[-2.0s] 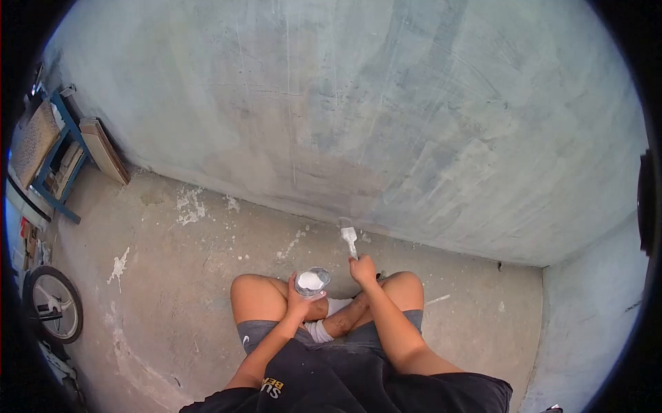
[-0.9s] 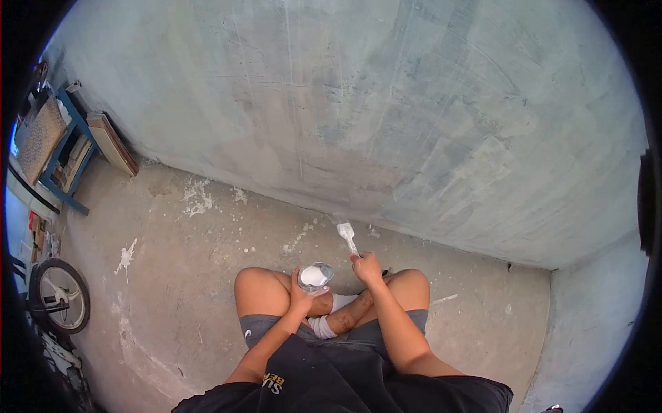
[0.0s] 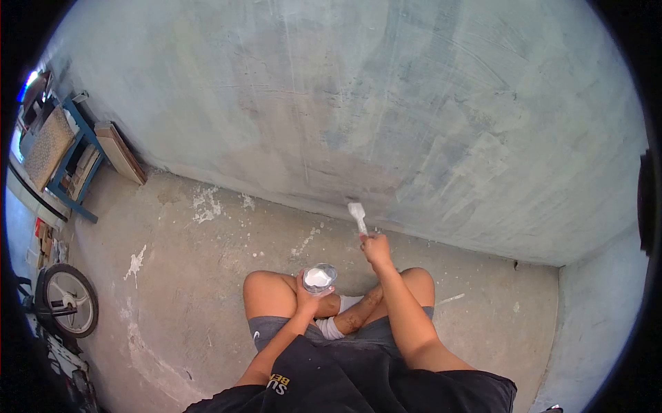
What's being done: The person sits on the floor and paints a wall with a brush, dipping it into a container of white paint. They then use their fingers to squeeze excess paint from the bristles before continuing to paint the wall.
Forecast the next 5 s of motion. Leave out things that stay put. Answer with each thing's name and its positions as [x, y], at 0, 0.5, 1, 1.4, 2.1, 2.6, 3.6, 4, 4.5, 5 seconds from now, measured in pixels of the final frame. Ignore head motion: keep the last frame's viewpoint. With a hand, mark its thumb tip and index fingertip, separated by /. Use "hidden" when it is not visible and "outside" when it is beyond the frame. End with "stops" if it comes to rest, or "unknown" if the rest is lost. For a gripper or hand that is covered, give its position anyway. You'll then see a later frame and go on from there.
white paintbrush: [359, 216] [347, 232] [366, 221] [493, 259] [376, 215] [406, 224] [409, 214] [503, 245] [438, 225] [474, 190]
clear plastic paint cup: [319, 279] [320, 279] [319, 277] [320, 277] [317, 280] [318, 280] [285, 260] [312, 278] [285, 278] [260, 275]
left hand: [334, 289]/[306, 270] [334, 289]/[307, 270] [334, 289]/[308, 268] [333, 290]/[309, 269] [332, 293]/[307, 272] [332, 295]/[316, 277] [297, 279]/[272, 245] [324, 295]/[303, 265] [301, 298]/[276, 268] [279, 295]/[254, 262]
right hand: [362, 235]/[362, 243] [353, 250]/[356, 258] [378, 251]/[377, 259] [486, 279]/[477, 280] [380, 243]/[372, 243] [401, 248]/[395, 247] [408, 250]/[400, 251] [495, 282]/[490, 281] [450, 262]/[457, 254] [468, 241]/[469, 218]

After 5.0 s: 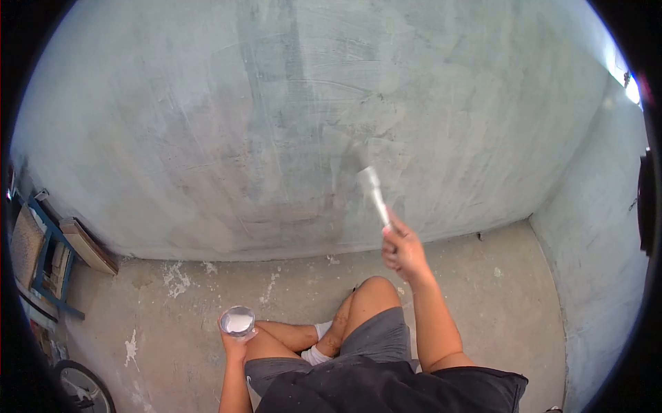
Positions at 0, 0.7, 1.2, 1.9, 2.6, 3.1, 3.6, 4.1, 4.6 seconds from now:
white paintbrush: [373, 186] [356, 173] [398, 163] [267, 190] [476, 168] [281, 181] [460, 164] [279, 172] [422, 132]
clear plastic paint cup: [238, 322] [259, 316] [235, 332] [247, 330] [256, 322] [250, 335] [253, 330] [245, 340] [263, 332]
left hand: [258, 335]/[230, 313] [277, 327]/[251, 306] [255, 340]/[232, 324] [271, 340]/[242, 320] [274, 334]/[244, 313] [272, 345]/[241, 324] [272, 341]/[250, 321] [264, 347]/[242, 332] [284, 345]/[260, 324]
right hand: [385, 231]/[383, 212] [361, 220]/[368, 194] [407, 206]/[408, 187] [289, 229]/[293, 207] [465, 205]/[472, 190] [303, 228]/[302, 203] [447, 204]/[455, 188] [305, 221]/[302, 198] [415, 194]/[433, 166]

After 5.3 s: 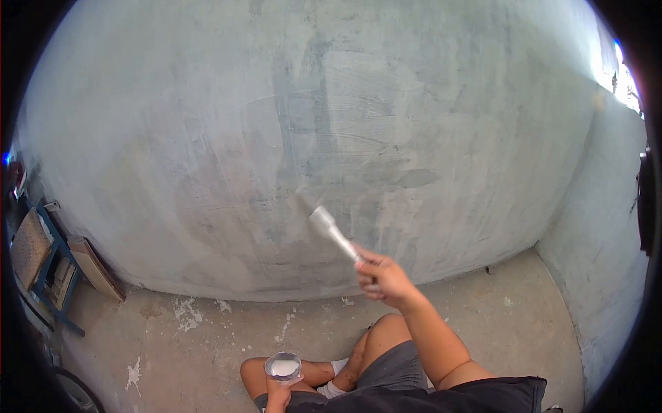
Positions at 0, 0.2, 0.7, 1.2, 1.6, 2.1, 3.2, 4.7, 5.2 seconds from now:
white paintbrush: [327, 224] [405, 201] [322, 230] [353, 201] [333, 182] [315, 219] [331, 219] [336, 223] [309, 251]
clear plastic paint cup: [283, 368] [288, 366] [295, 366] [295, 369] [305, 369] [296, 366] stops
left hand: [303, 380]/[281, 361] [307, 377]/[287, 359] [313, 377]/[295, 360] [314, 381]/[299, 364] [323, 381]/[310, 363] [315, 377]/[298, 359] [314, 372]/[297, 355] [319, 375]/[304, 357] [318, 374]/[304, 356]
right hand: [354, 268]/[345, 253] [406, 237]/[400, 223] [344, 277]/[338, 249] [369, 242]/[364, 225] [351, 241]/[354, 211] [346, 257]/[338, 242] [357, 259]/[351, 242] [360, 263]/[354, 248] [349, 284]/[338, 268]

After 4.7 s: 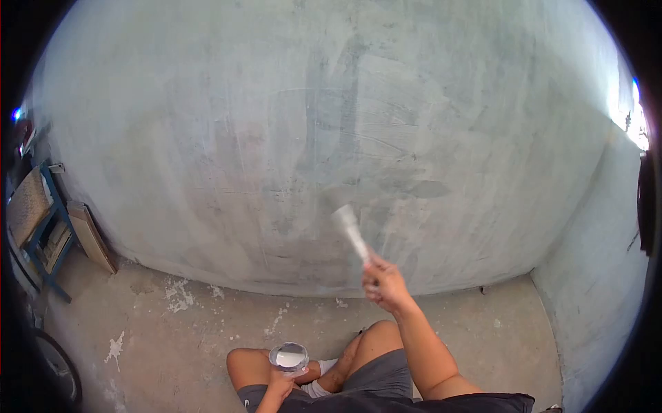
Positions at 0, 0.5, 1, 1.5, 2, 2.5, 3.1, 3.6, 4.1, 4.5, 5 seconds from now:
white paintbrush: [349, 224] [318, 249] [342, 248] [388, 219] [383, 236] [403, 236] [419, 218] [397, 236] [525, 164] [471, 177] [312, 272]
clear plastic paint cup: [289, 358] [288, 359] [291, 356] [292, 358] [291, 357] [295, 354] [292, 357] [293, 351] [248, 312] [232, 298] [235, 300]
left hand: [307, 374]/[295, 354] [307, 372]/[294, 353] [309, 369]/[297, 351] [310, 370]/[293, 350] [310, 370]/[285, 346] [314, 366]/[293, 345] [310, 370]/[292, 348] [310, 364]/[287, 339] [265, 324]/[235, 303] [248, 311]/[212, 288] [254, 313]/[214, 286]
right hand: [367, 267]/[362, 251] [354, 286]/[344, 269] [363, 285]/[361, 265] [387, 275]/[395, 252] [374, 281]/[380, 266] [386, 279]/[398, 264] [406, 269]/[419, 250] [409, 272]/[409, 253] [511, 250]/[525, 222] [479, 257]/[484, 229] [381, 306]/[355, 292]

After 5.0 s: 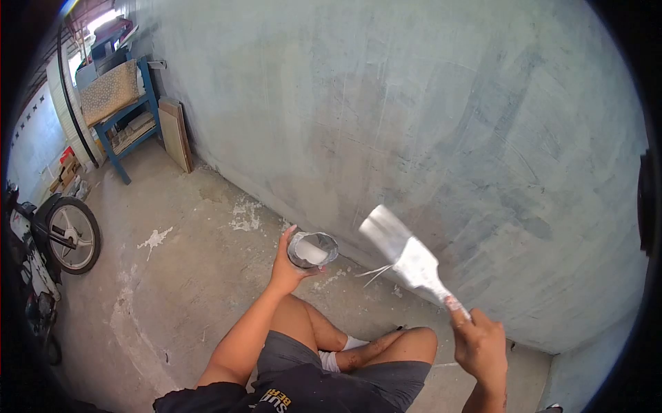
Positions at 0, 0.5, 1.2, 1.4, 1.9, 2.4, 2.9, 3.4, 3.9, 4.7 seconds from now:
white paintbrush: [417, 264] [373, 282] [375, 297] [376, 302] [382, 305] [404, 305] [531, 241] [481, 290] [581, 202] [526, 238]
clear plastic paint cup: [312, 251] [312, 257] [324, 274] [333, 283] [340, 291] [358, 288] [354, 287] [347, 292] [350, 293] [341, 298]
left hand: [325, 272]/[296, 227] [329, 276]/[302, 232] [337, 295]/[314, 253] [341, 303]/[325, 260] [351, 312]/[331, 272] [367, 310]/[354, 277] [363, 309]/[351, 280] [356, 314]/[343, 286] [357, 316]/[348, 289] [349, 319]/[338, 292]
right hand: [459, 329]/[449, 305] [432, 332]/[410, 308] [442, 336]/[415, 317] [440, 334]/[414, 316] [440, 336]/[420, 319] [440, 345]/[432, 323] [518, 300]/[527, 277] [472, 324]/[479, 310] [563, 268]/[573, 246] [516, 285]/[526, 266]

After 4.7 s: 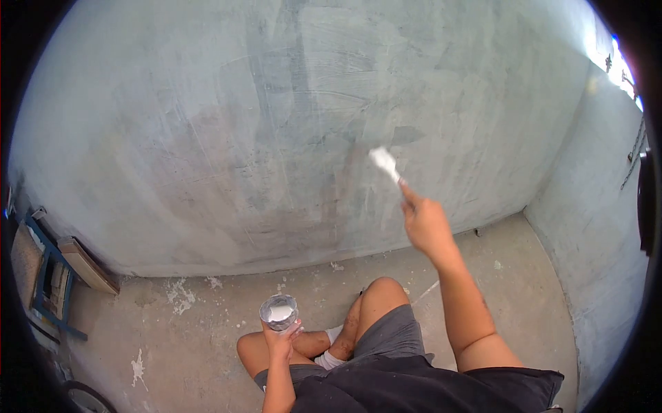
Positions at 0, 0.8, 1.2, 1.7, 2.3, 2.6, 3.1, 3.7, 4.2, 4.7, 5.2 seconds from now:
white paintbrush: [385, 161] [360, 215] [442, 94] [382, 226] [469, 159] [353, 201] [511, 174] [344, 204] [477, 181] [292, 241] [413, 149]
clear plastic paint cup: [279, 312] [271, 313] [271, 312] [280, 310] [276, 311] [277, 310] [268, 316] [275, 312] [266, 318] [266, 320] [259, 321]
left hand: [298, 324]/[274, 309] [293, 325]/[266, 309] [292, 325]/[264, 310] [300, 323]/[274, 306] [298, 323]/[271, 308] [300, 323]/[271, 308] [286, 327]/[261, 316] [296, 324]/[271, 311] [285, 330]/[262, 318] [286, 330]/[262, 319] [278, 333]/[261, 322]
right hand: [405, 205]/[403, 182] [378, 245]/[374, 227] [451, 146]/[452, 125] [400, 250]/[396, 235] [476, 189]/[472, 179] [389, 239]/[382, 223] [512, 203]/[513, 194] [372, 242]/[364, 227] [475, 212]/[476, 202] [320, 268]/[315, 251] [413, 197]/[416, 182]

